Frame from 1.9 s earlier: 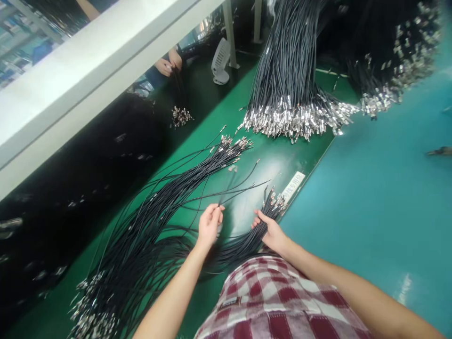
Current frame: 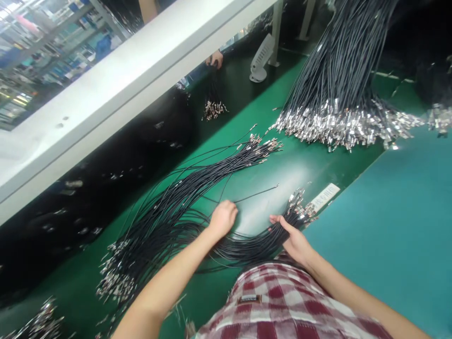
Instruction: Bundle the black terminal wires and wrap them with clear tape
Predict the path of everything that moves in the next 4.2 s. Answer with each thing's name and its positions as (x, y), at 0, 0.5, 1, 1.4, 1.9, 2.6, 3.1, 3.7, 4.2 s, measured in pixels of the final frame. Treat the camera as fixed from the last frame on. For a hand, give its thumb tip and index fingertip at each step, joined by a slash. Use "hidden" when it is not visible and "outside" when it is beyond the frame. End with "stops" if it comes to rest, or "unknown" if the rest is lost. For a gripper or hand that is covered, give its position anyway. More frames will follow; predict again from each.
bundle of black terminal wires: (230, 250) (234, 242) (234, 239) (234, 240) (237, 242) (242, 251) (232, 253) (232, 247) (235, 243)
left hand: (237, 210)/(238, 215) (240, 166)/(242, 172) (238, 189)/(233, 195) (224, 192)/(221, 196) (248, 187)/(246, 186) (266, 213)/(265, 216) (227, 207)/(220, 214) (227, 177)/(226, 171) (251, 204)/(247, 210)
right hand: (280, 218)/(277, 220) (280, 213)/(278, 217) (280, 212)/(280, 217) (282, 212)/(281, 217) (282, 214)/(281, 218) (281, 216)/(277, 211) (283, 216)/(282, 223) (282, 209)/(283, 218) (282, 207)/(280, 209)

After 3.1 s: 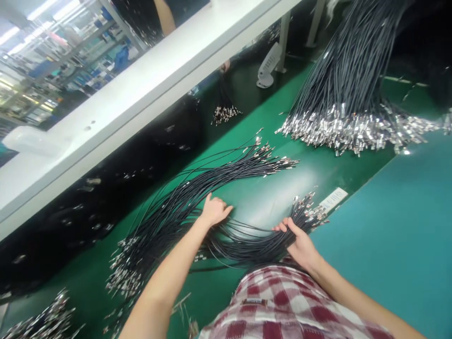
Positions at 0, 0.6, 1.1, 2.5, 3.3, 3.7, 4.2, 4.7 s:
bundle of black terminal wires: (237, 250) (237, 245) (239, 242) (242, 247) (237, 242) (247, 249) (242, 250) (237, 245)
left hand: (232, 207)/(225, 214) (232, 177)/(232, 172) (256, 204)/(252, 210) (261, 224)/(255, 228) (236, 171)/(238, 171) (259, 224)/(257, 233) (257, 213)/(250, 217) (226, 170)/(225, 173)
right hand: (288, 216)/(286, 223) (287, 210)/(288, 219) (287, 208)/(285, 210) (281, 215)/(279, 220) (283, 212)/(281, 218) stops

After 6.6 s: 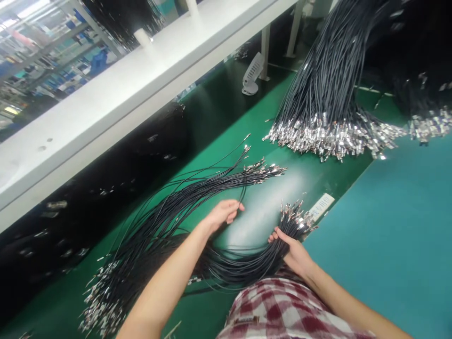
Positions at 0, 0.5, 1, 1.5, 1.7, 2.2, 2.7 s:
bundle of black terminal wires: (230, 269) (228, 265) (229, 267) (229, 270) (229, 267) (228, 264) (240, 271)
left hand: (240, 202)/(241, 210) (260, 264)/(256, 274) (263, 269)/(259, 275) (246, 225)/(242, 228) (214, 185)/(216, 181) (208, 189)/(210, 191) (239, 263)/(242, 267)

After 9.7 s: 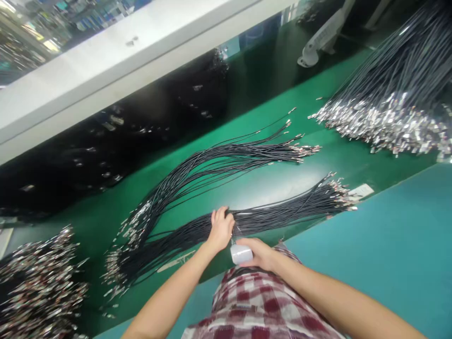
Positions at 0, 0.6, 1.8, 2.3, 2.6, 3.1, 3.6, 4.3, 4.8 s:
bundle of black terminal wires: (233, 223) (227, 230) (224, 231) (221, 233) (219, 235) (214, 237) (221, 248) (223, 259) (218, 253)
roll of clear tape: (242, 253) (230, 248) hidden hidden hidden (225, 243) (232, 237) (227, 237) (222, 234)
left hand: (231, 220)/(233, 222) (225, 221)/(227, 224) (222, 225)/(223, 220) unknown

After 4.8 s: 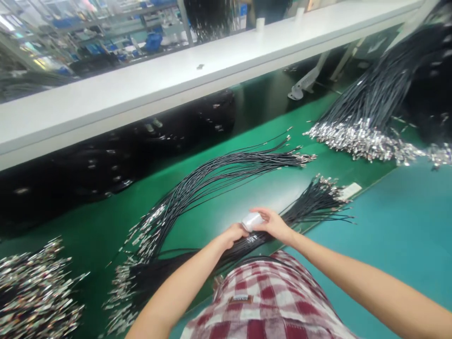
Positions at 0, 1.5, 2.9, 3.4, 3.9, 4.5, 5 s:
bundle of black terminal wires: (249, 241) (262, 241) (263, 235) (265, 235) (271, 238) (268, 240) (271, 237)
roll of clear tape: (252, 221) (260, 231) (273, 245) (260, 226) (285, 239) (277, 228) (271, 220)
left hand: (250, 237)/(250, 235) (264, 232)/(264, 236) (273, 231)/(268, 236) (265, 227)/(268, 225) (277, 233)/(275, 220) (270, 237)/(270, 252) (275, 232)/(267, 215)
right hand: (252, 229)/(250, 213) (272, 228)/(269, 232) (275, 246)/(270, 240) (276, 241)/(269, 224) (283, 219)/(272, 229) (274, 247)/(267, 228) (288, 227)/(275, 232)

